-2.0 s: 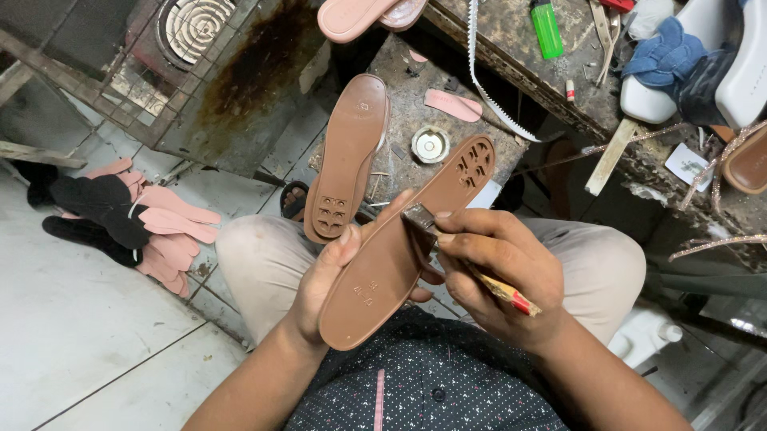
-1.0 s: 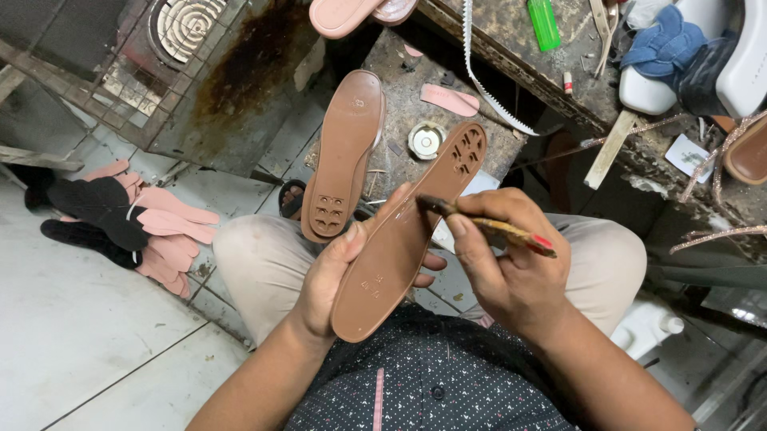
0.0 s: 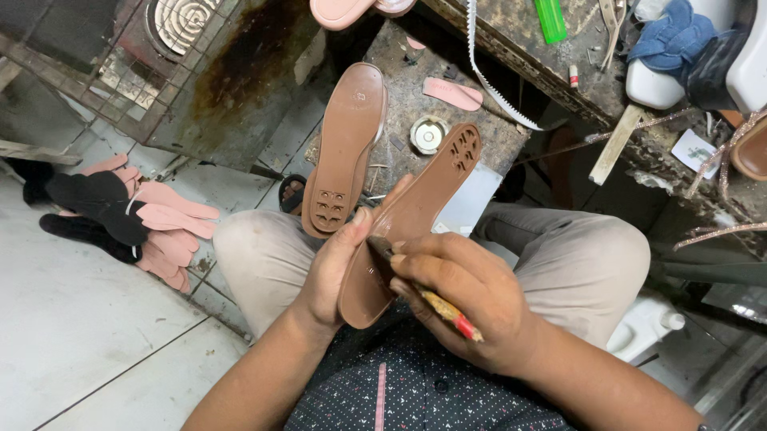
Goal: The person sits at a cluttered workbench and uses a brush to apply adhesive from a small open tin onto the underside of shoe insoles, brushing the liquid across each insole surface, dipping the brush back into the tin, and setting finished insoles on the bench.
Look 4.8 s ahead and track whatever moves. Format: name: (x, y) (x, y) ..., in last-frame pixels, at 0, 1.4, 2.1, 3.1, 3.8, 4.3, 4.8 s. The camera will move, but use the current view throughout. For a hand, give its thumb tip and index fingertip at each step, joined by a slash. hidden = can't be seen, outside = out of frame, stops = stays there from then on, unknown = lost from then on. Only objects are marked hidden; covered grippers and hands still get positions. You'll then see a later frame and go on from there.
brown shoe insole: (409, 223) (375, 235) (417, 262) (418, 263) (426, 252) (427, 259) (423, 249)
wooden glue brush with red tip: (425, 293) (463, 132) (489, 273) (477, 291) (470, 321) (495, 252) (469, 284)
left hand: (361, 210)/(413, 182) (380, 306)/(339, 209) (390, 331)/(379, 213) (401, 334)/(390, 221) (396, 335)/(394, 216) (405, 332)/(396, 217) (399, 322)/(397, 209)
right hand: (393, 290)/(397, 260) (454, 139)/(460, 128) (463, 281)/(466, 254) (439, 282)/(452, 259) (433, 305)/(443, 284) (460, 252)/(470, 231) (432, 280)/(443, 256)

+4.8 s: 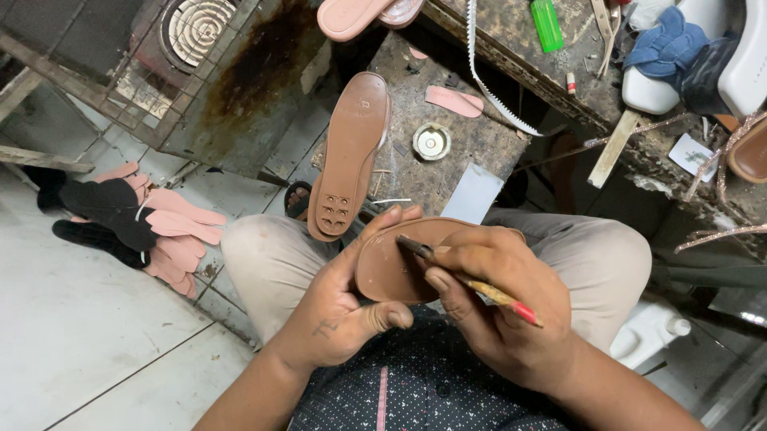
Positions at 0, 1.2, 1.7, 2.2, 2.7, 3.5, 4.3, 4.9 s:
brown shoe insole: (425, 249) (405, 251) (329, 230) (352, 244) (355, 271) (364, 280) (367, 274) (382, 215)
wooden glue brush with red tip: (470, 283) (485, 222) (449, 136) (469, 142) (481, 201) (439, 249) (445, 234) (441, 233)
left hand: (402, 320)/(400, 212) (374, 288)/(363, 197) (217, 207)/(267, 140) (272, 156)/(333, 129) (345, 155)/(406, 152) (364, 169)/(418, 166) (366, 177)/(414, 170) (294, 145)/(362, 111)
right hand: (434, 279)/(444, 255) (441, 226)/(443, 204) (437, 145)/(442, 137) (453, 151)/(458, 140) (460, 210)/(459, 187) (412, 229)/(417, 210) (419, 218)/(426, 201) (415, 228)/(421, 198)

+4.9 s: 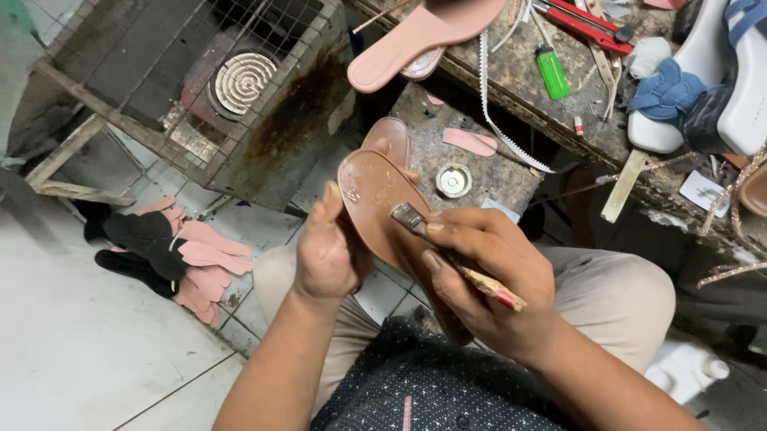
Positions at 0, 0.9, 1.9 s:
brown shoe insole: (403, 245) (402, 252) (403, 278)
wooden glue brush with red tip: (459, 262) (458, 269) (436, 251)
left hand: (325, 182)/(384, 152) (360, 250)/(410, 183) (344, 186)/(415, 163)
right hand: (434, 258)/(439, 230) (428, 257)/(441, 234) (412, 253)/(411, 221)

